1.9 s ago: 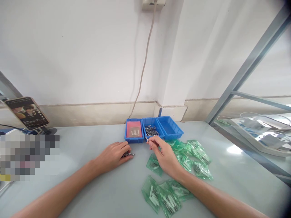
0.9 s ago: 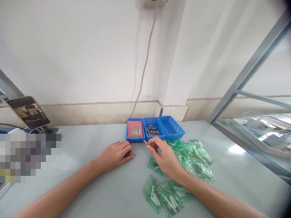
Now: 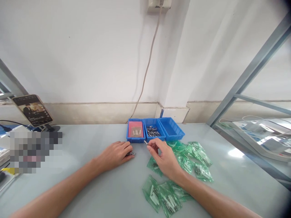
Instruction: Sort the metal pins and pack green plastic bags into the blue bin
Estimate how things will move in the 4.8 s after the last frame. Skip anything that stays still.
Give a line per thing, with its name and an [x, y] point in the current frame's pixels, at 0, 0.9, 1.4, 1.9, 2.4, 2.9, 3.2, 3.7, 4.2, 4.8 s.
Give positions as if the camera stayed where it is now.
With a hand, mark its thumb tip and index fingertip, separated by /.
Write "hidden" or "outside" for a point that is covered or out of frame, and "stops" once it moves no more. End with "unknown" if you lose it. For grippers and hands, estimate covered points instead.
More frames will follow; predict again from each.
metal pin: [146, 143] [146, 143] [146, 143] [147, 147] [145, 145] [146, 145] [150, 139] [153, 135] hidden hidden
right hand: [150, 146]/[149, 148] [149, 146]/[149, 148] [150, 145]/[146, 149] [148, 148]/[147, 149] [149, 146]/[145, 150] [148, 147]/[149, 149] [151, 140]/[155, 149] [154, 136]/[152, 139] [142, 162]/[136, 159] [142, 164]/[134, 158]

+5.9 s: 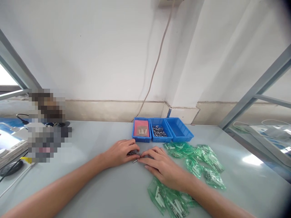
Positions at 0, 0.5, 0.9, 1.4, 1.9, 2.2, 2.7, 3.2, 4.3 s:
metal pin: [136, 160] [144, 162] [146, 163] [143, 158] [144, 159] [148, 148] [149, 149] [149, 149] [156, 139]
right hand: [147, 166]/[137, 163] [148, 161]/[147, 163] [149, 159]/[149, 163] [148, 160]/[145, 160] [151, 155]/[150, 160] [155, 149]/[147, 148] [155, 149]/[152, 151] [155, 149]/[152, 152] [157, 142]/[160, 151]

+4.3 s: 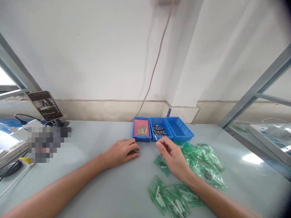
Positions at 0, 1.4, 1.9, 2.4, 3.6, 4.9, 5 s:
metal pin: hidden [140, 153] [141, 154] [142, 154] [144, 154] [149, 151] [150, 151]
right hand: [157, 141]/[160, 150] [147, 165]/[141, 158] [148, 165]/[140, 157] [148, 159]/[143, 160] [152, 155]/[151, 159] [153, 152]/[148, 154] [153, 151]/[148, 153]

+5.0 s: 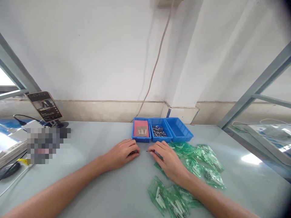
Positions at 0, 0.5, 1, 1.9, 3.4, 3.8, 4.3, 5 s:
right hand: [153, 151]/[148, 154] [152, 152]/[152, 154] [152, 152]/[152, 155] [153, 150]/[154, 154] [154, 149]/[154, 152] [154, 151]/[155, 154] [153, 152]/[154, 154] [154, 150]/[150, 152]

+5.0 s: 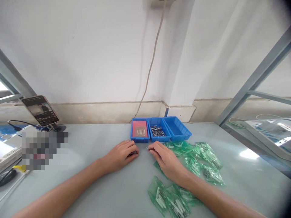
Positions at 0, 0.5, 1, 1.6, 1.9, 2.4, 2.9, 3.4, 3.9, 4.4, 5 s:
metal pin: [149, 149] [150, 153] [160, 138] hidden hidden hidden hidden hidden hidden hidden hidden
metal pin: hidden hidden hidden hidden hidden hidden [141, 156] [142, 154] [146, 156] [147, 158] [150, 150]
right hand: [153, 150]/[149, 152] [152, 153]/[153, 155] [158, 137]/[160, 147] [158, 140]/[156, 135] [149, 157]/[144, 156] [148, 161]/[142, 161] [147, 162]/[141, 161] [148, 161]/[141, 159] [150, 157]/[144, 158] [152, 155]/[149, 159] [154, 149]/[150, 152]

